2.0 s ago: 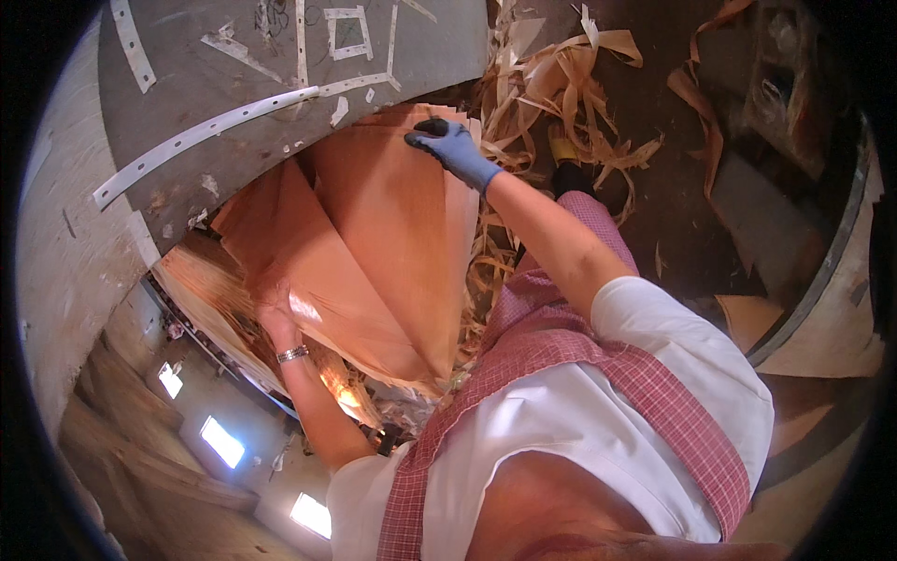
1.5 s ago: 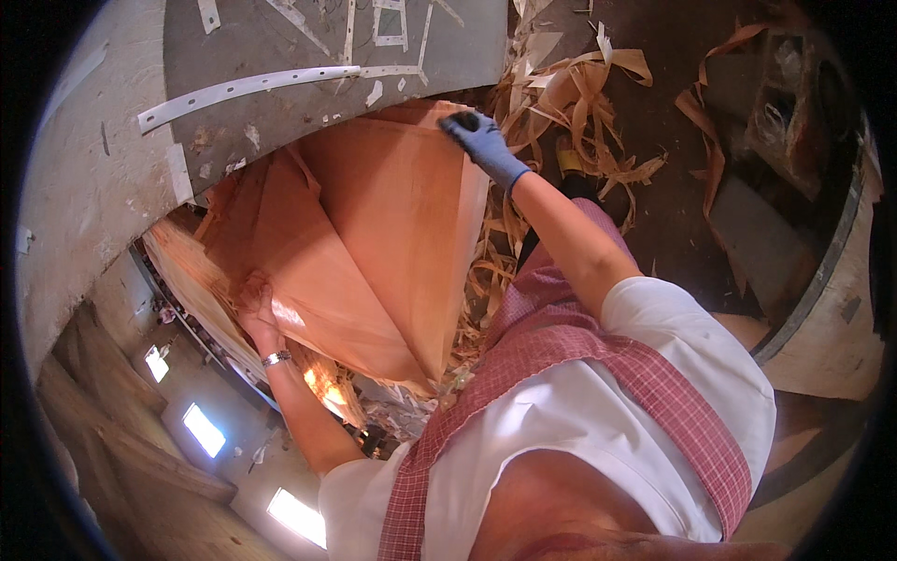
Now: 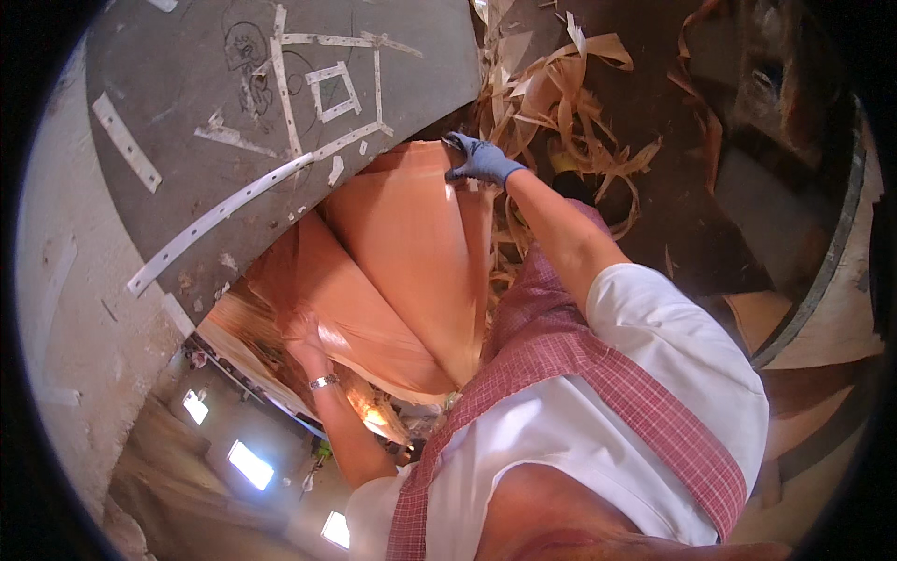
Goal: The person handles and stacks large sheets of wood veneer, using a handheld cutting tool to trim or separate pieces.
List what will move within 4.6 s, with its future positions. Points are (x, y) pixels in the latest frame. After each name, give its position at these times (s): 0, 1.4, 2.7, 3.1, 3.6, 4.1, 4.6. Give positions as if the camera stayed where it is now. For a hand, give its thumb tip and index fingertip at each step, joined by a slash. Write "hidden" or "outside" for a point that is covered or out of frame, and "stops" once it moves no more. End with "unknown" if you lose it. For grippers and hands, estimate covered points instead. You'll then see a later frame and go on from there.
small dark utility knife: (453, 144) (431, 209) (740, 410) (813, 433) hidden hidden hidden
thin orange veneer sheet: (413, 252) (364, 293) (557, 369) (780, 432) hidden hidden hidden
bunch of orange veneer sheets: (329, 309) (310, 327) (464, 338) stops
left hand: (313, 313)/(298, 305) (401, 292)/(376, 285) (490, 335)/(496, 320) (627, 356)/(632, 317) unknown
right hand: (449, 175)/(452, 132) (435, 214)/(432, 190) (715, 422)/(717, 404) (826, 435)/(821, 428) unknown

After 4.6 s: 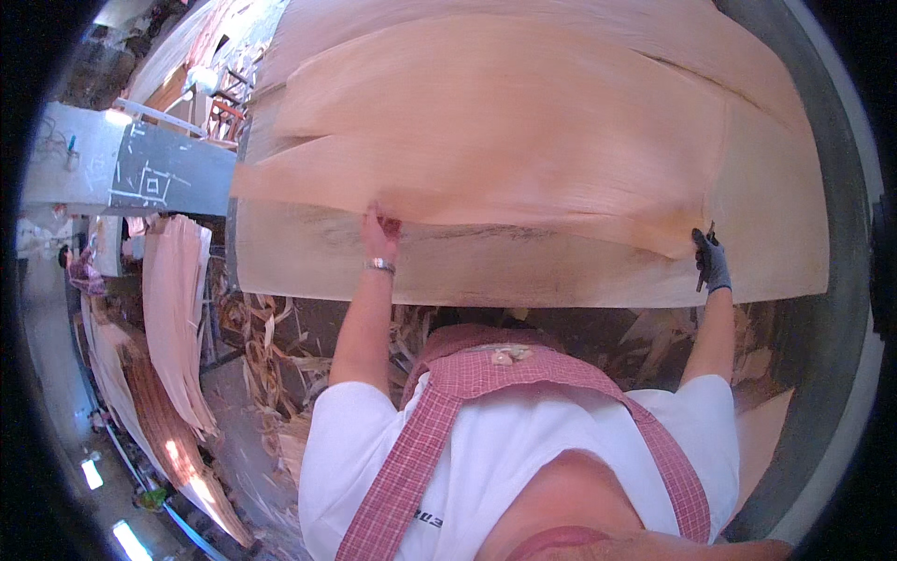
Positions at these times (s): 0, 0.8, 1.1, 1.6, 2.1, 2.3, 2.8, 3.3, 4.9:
small dark utility knife: (705, 257) (694, 241) (679, 235) (683, 209) (297, 154) (273, 152) (273, 163) (340, 197) (283, 135)
thin orange veneer sheet: (491, 133) (464, 144) (479, 157) (432, 170) (364, 152) (330, 155) (333, 152) (364, 153) (354, 151)
left hand: (375, 201)/(378, 204) (327, 182)/(327, 187) (326, 192)/(324, 197) (335, 181)/(311, 171) (272, 165)/(259, 154) (264, 165)/(250, 156) (264, 165)/(257, 153) (267, 167)/(264, 155) (325, 160)/(303, 151)
right hand: (695, 229)/(702, 241) (681, 218)/(685, 231) (665, 231)/(667, 238) (665, 208)/(678, 201) (306, 162)/(311, 152) (275, 160)/(283, 150) (278, 168)/(283, 158) (347, 202)/(345, 189) (287, 139)/(290, 130)

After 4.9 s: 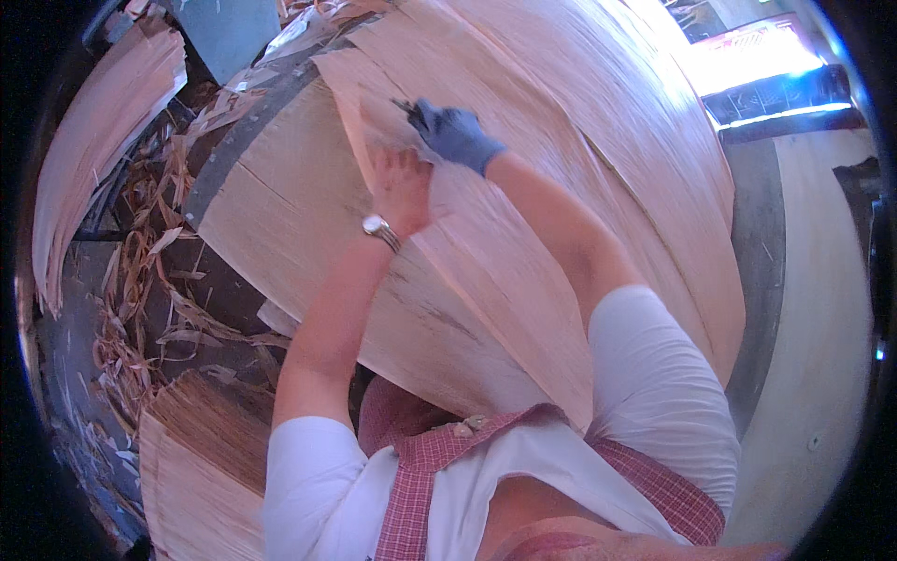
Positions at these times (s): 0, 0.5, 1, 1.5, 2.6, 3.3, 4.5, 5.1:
small dark utility knife: (412, 111) (390, 101) (540, 238) (583, 370) (635, 359) (611, 540) (627, 368) (808, 241)
thin orange veneer sheet: (491, 238) (470, 215) (518, 276) (522, 285) (570, 298) (603, 371) (376, 400) hidden
left hand: (444, 206)/(425, 164) (372, 118)/(373, 71) (490, 213)/(504, 170) (461, 224)/(484, 190) (515, 254)/(529, 217) (544, 269)/(547, 243) (301, 394)/(298, 383) (689, 62)/outside
right hand: (414, 123)/(424, 115) (396, 113)/(397, 106) (545, 253)/(549, 244) (583, 378)/(587, 370) (628, 362)/(634, 358) (610, 536)/(617, 532) (624, 371)/(627, 365) (801, 227)/(810, 212)

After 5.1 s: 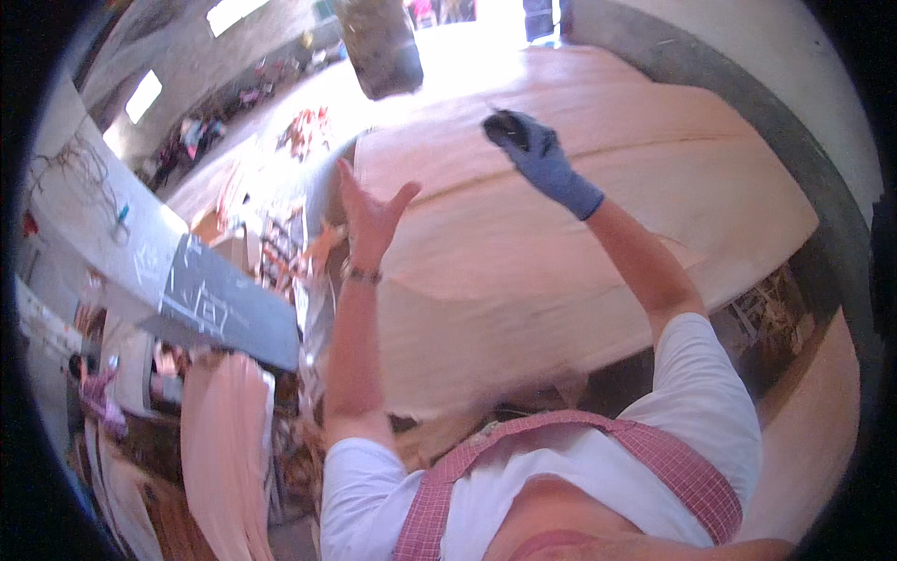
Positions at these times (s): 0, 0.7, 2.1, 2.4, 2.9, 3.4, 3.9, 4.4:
small dark utility knife: (510, 125) (362, 144) (346, 268) (351, 265) (375, 271) (317, 266) (391, 332) (418, 330)
oval veneer patch: (516, 281) (497, 273) stops
white perforated tape strip: hidden (356, 220) (402, 263) (389, 264) (393, 277) (387, 296) (378, 323) (406, 328)
left hand: (397, 184)/(354, 164) (295, 175)/(338, 148) (364, 238)/(362, 238) (366, 238)/(364, 236) (352, 230)/(350, 229) (282, 258)/(281, 254) (383, 269)/(381, 265) (395, 296)/(400, 284)
right hand: (494, 136)/(493, 119) (329, 163)/(334, 174) (340, 266)/(345, 264) (358, 254)/(363, 257) (377, 263)/(386, 267) (311, 261)/(311, 262) (378, 331)/(378, 335) (407, 326)/(407, 332)

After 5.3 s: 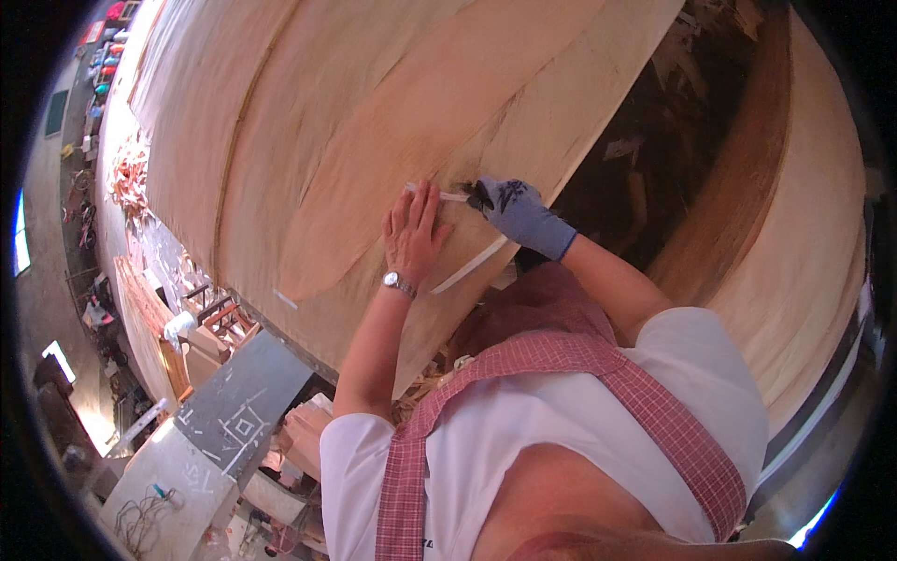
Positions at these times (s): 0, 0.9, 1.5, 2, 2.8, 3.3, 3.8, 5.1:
small dark utility knife: (474, 192) outside (605, 1) (611, 24) (335, 138) (390, 143) (363, 123) (332, 166)
white perforated tape strip: (484, 245) (548, 97) (556, 35) (568, 77) (350, 153) (409, 137) (379, 124) (332, 158)
left hand: (443, 225)/(434, 188) (444, 43)/(438, 24) (556, 6)/outside (540, 5)/outside (337, 191)/(295, 188) (360, 172)/(338, 149) (357, 174)/(336, 151) (339, 189)/(320, 168)
right hand: (474, 199)/(484, 189) outside (590, 6)/(592, 23) (603, 33)/(593, 40) (336, 158)/(342, 149) (384, 158)/(395, 154) (365, 153)/(368, 120) (348, 180)/(350, 167)

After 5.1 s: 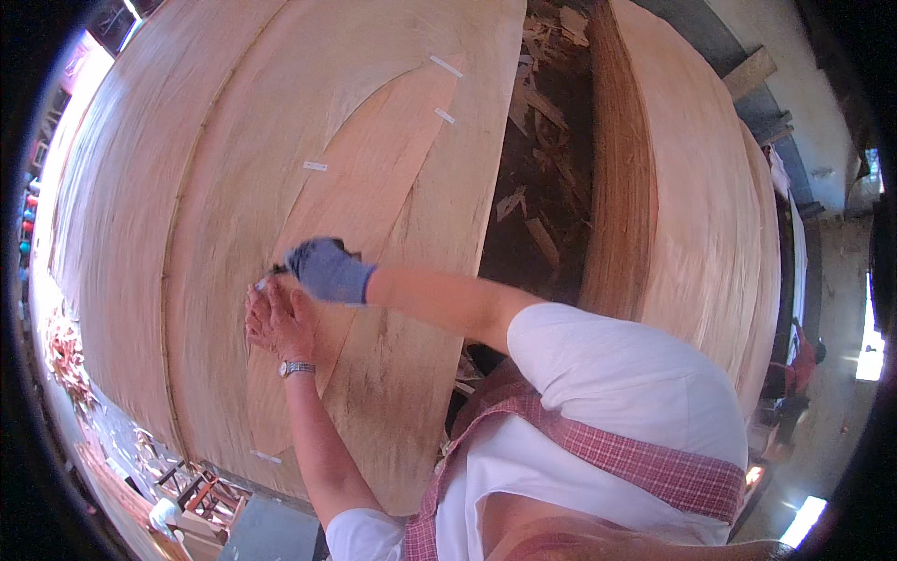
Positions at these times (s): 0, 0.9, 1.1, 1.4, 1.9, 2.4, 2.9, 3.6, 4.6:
small dark utility knife: (283, 268) (442, 199) (439, 183) (437, 269) (335, 338) (360, 407) (249, 468) (232, 453) (338, 479)
white perforated tape strip: (265, 280) (393, 201) (395, 204) (416, 177) (416, 177) (416, 177) (416, 177) (416, 177) hidden
large pinkish veneer sheet: (133, 210) (133, 210) (133, 210) (133, 210) (133, 210) (133, 210) (148, 327) (168, 293) (315, 293)
long thin bamboo stick: (178, 196) (178, 196) (178, 196) (178, 196) (178, 196) (178, 196) (204, 306) (220, 290) hidden
left hand: (293, 295)/(269, 275) (425, 235)/(420, 202) (429, 233)/(420, 203) (359, 363)/(326, 342) (339, 416)/(302, 400) (314, 416)/(285, 396) (220, 452)/(205, 435) (142, 377)/(140, 374) (431, 443)/(439, 421)
right hand: (303, 280)/(301, 265) (432, 213)/(434, 217) (443, 198)/(451, 188) (427, 284)/(425, 284) (336, 357)/(353, 335) (344, 417)/(351, 408) (231, 456)/(229, 448) (226, 450)/(233, 441) (326, 479)/(343, 468)

